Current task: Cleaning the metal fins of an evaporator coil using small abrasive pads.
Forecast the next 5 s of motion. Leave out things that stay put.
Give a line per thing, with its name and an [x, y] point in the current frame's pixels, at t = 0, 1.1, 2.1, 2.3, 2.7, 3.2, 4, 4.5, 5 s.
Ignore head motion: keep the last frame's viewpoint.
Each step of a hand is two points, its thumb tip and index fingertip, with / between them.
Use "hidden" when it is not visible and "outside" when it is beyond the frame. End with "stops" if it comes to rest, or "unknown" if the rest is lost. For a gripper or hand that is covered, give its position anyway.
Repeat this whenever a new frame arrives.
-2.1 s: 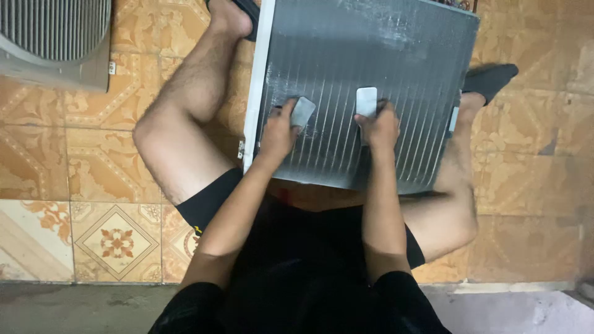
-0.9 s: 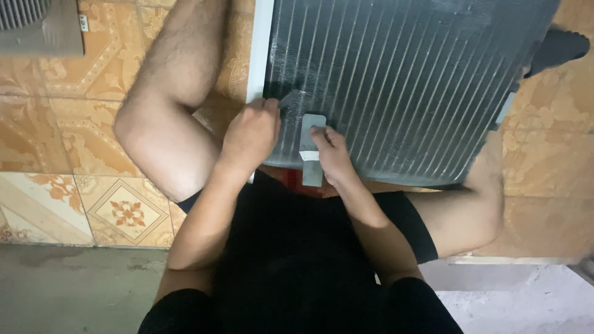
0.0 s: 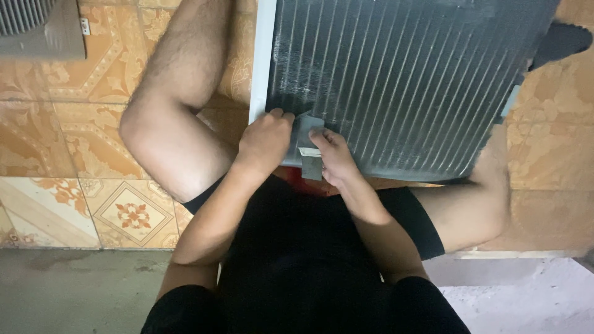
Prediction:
plain grey abrasive pad: [297, 120] [317, 157] [316, 129] [323, 117] [327, 117] [325, 116] [294, 165] [288, 161] [264, 104]
grey abrasive pad with white band: [311, 148] [376, 146] [340, 160] [335, 162] [327, 153] [328, 153] [340, 143] [323, 107] [343, 94]
left hand: [280, 125]/[286, 126] [314, 166]/[317, 157] [304, 137]/[311, 130] [308, 122]/[312, 119] [308, 120]/[310, 124] [306, 122]/[306, 127] [292, 175]/[290, 165] [290, 161]/[285, 147] [266, 114]/[265, 89]
right hand: [310, 131]/[309, 138] [371, 144]/[375, 144] [338, 145]/[335, 142] [332, 142]/[331, 147] [329, 132]/[329, 147] [328, 130]/[330, 146] [339, 144]/[335, 134] [332, 114]/[330, 101] [342, 100]/[340, 91]

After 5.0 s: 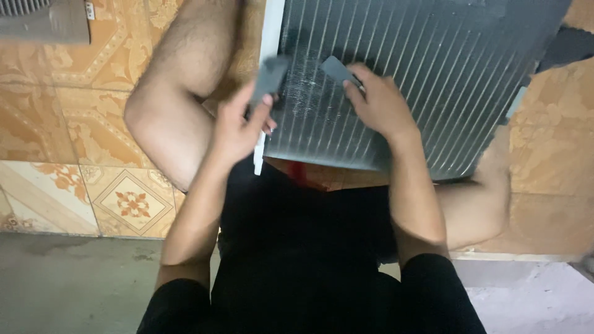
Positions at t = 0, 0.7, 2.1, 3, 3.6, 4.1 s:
plain grey abrasive pad: [266, 86] hidden [306, 95] [311, 118] [320, 141] [296, 112]
grey abrasive pad with white band: [347, 79] [352, 132] [364, 128] [426, 114] [429, 110] [405, 104]
left hand: [268, 96]/[267, 71] [315, 104]/[322, 102] [307, 105]/[307, 98] [312, 120]/[312, 115] [319, 150]/[322, 142] [296, 123]/[297, 116]
right hand: [345, 85]/[343, 76] [343, 142]/[354, 116] [357, 138]/[365, 119] [427, 126]/[443, 118] [427, 110]/[429, 111] [389, 106]/[396, 97]

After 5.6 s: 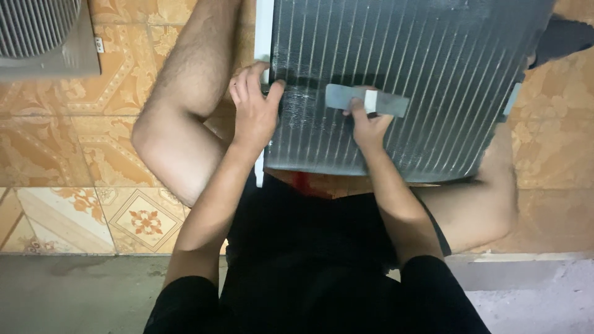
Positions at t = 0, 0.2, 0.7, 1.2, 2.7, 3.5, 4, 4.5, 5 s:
plain grey abrasive pad: [265, 79] [266, 79] [262, 88] [265, 87] hidden [308, 154] [301, 166] [295, 157] [298, 155]
grey abrasive pad with white band: [367, 101] [359, 105] [341, 147] [319, 154] [394, 136] [378, 112] [337, 110] [323, 104] [319, 108]
left hand: [280, 85]/[282, 82] [283, 92]/[283, 83] [281, 103]/[288, 104] [282, 107]/[291, 110] [298, 124]/[296, 119] [303, 169]/[302, 157] [302, 163]/[304, 160] [297, 153]/[297, 147] [305, 151]/[305, 144]
right hand: [349, 97]/[353, 97] [348, 104]/[351, 95] [334, 148]/[333, 142] [326, 141]/[322, 144] [386, 128]/[382, 137] [361, 105]/[362, 116] [330, 112]/[332, 106] [313, 94]/[319, 119] [313, 107]/[319, 117]

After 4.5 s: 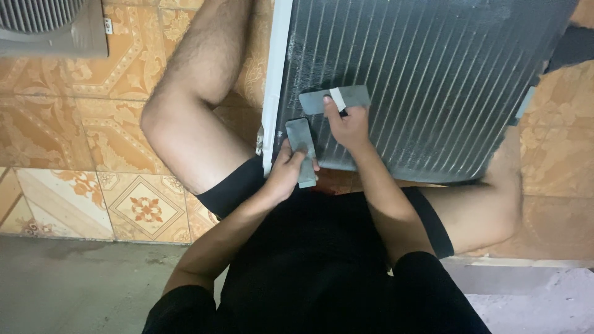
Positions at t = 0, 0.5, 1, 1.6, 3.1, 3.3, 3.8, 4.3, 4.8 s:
left hand: [303, 148]/[303, 142] [313, 147]/[313, 139] [307, 147]/[307, 139] [312, 149]/[313, 143] [307, 147]/[307, 137] [318, 142]/[305, 132] stops
right hand: [325, 88]/[329, 114] [323, 102]/[329, 111] [320, 104]/[324, 104] [318, 108]/[322, 102] [317, 105]/[322, 105] [317, 104]/[324, 107] [315, 96]/[322, 112] [320, 100]/[322, 112] [317, 101]/[326, 115]

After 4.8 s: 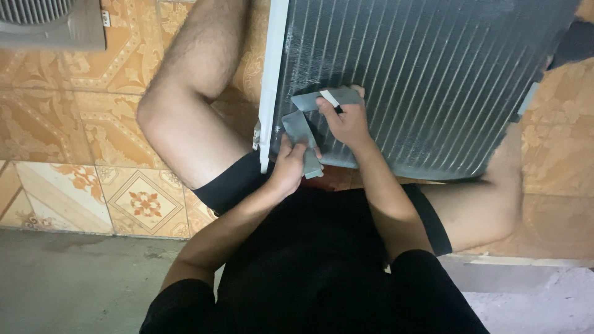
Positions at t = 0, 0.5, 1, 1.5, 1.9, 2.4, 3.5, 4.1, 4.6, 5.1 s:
plain grey abrasive pad: [303, 144] [302, 143] [303, 145] [283, 127] [284, 97] [334, 111] stops
grey abrasive pad with white band: [327, 98] [327, 97] [332, 97] [368, 107] [391, 124] [384, 131] [376, 134] stops
left hand: [313, 142]/[309, 130] [305, 139]/[302, 130] [303, 141]/[302, 136] [288, 128]/[288, 120] [284, 102]/[283, 107] [321, 112]/[328, 108] stops
right hand: [315, 99]/[325, 113] [318, 97]/[324, 110] [323, 90]/[326, 112] [356, 105]/[360, 105] [381, 121]/[385, 113] [379, 128]/[388, 120] [374, 131]/[382, 124] stops

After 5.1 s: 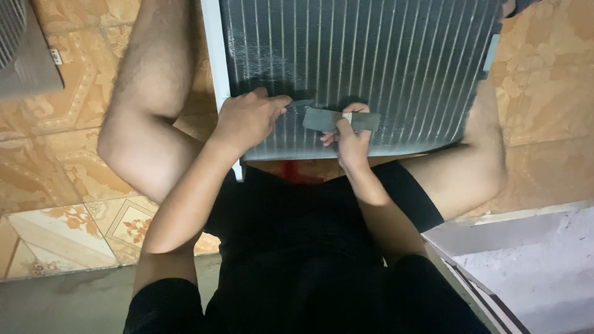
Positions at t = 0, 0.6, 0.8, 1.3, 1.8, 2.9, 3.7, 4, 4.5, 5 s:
plain grey abrasive pad: [294, 104] [218, 110] [210, 120] [223, 84] [284, 107] [291, 100] [304, 147] [304, 146] [275, 153] [263, 149]
grey abrasive pad with white band: [342, 121] [343, 105] [344, 99] [315, 122] [328, 139] [354, 112] [332, 85] [332, 85] [330, 79] [276, 73]
left hand: [280, 108]/[289, 105] [214, 124]/[220, 114] [210, 134]/[213, 125] [214, 104]/[217, 94] [267, 112]/[276, 110] [285, 109]/[282, 107] [300, 145]/[308, 141] [300, 148]/[305, 138] [271, 159]/[276, 144] [268, 155]/[268, 148]
right hand: [342, 119]/[346, 110] [342, 108]/[353, 89] [340, 105]/[354, 81] [311, 124]/[314, 109] [318, 146]/[332, 135] [347, 117]/[359, 101] [327, 84]/[326, 76] [329, 83]/[327, 76] [329, 77]/[327, 70] [269, 73]/[269, 62]

